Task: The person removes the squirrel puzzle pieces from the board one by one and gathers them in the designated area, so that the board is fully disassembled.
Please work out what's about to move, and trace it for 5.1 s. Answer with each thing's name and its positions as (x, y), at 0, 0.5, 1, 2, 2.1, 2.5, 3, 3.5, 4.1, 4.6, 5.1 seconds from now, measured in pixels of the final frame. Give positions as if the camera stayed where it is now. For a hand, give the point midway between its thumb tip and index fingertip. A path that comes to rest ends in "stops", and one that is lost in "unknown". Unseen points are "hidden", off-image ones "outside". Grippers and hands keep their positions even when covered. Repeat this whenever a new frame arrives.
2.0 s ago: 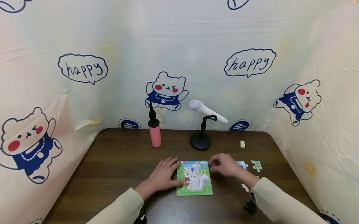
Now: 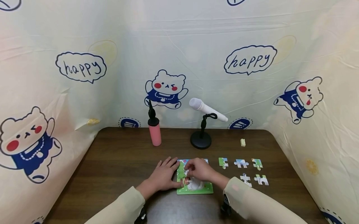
green, white and brown puzzle piece: (184, 175) (189, 172) (217, 173) (225, 178) stops
right hand: (181, 173) (188, 169) (214, 169) (223, 176) (223, 176) (223, 176) (213, 172) (196, 178) (194, 181) stops

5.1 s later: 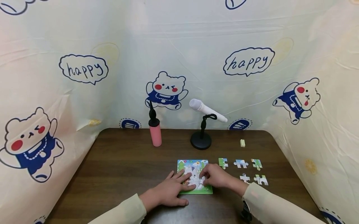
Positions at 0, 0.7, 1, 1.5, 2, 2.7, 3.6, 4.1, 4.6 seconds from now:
green and white corner puzzle piece: (206, 188) (205, 187) (206, 184) (209, 183) (209, 184) (213, 182) (263, 195) (267, 199) (267, 199)
right hand: (196, 182) (199, 180) (204, 179) (208, 182) (206, 183) (209, 179) (258, 190) (262, 195) (262, 196)

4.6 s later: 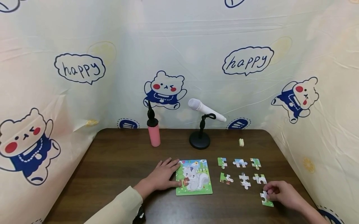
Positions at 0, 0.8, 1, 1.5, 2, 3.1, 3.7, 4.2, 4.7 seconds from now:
mostly white puzzle piece: (194, 187) (194, 187) (194, 187) (194, 187) (194, 187) (194, 187) (194, 186) (214, 183) (242, 190)
right hand: (261, 195) (241, 179) (224, 176) (193, 179) (187, 183) (186, 185) (187, 183) (208, 178) (235, 186)

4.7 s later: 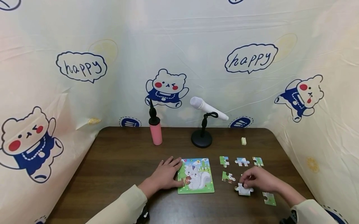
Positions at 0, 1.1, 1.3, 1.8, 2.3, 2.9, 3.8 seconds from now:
mostly white puzzle piece: (244, 190) (253, 196) stops
right hand: (237, 185) (246, 192) (246, 192) (245, 192) (218, 179) (184, 183) (180, 184)

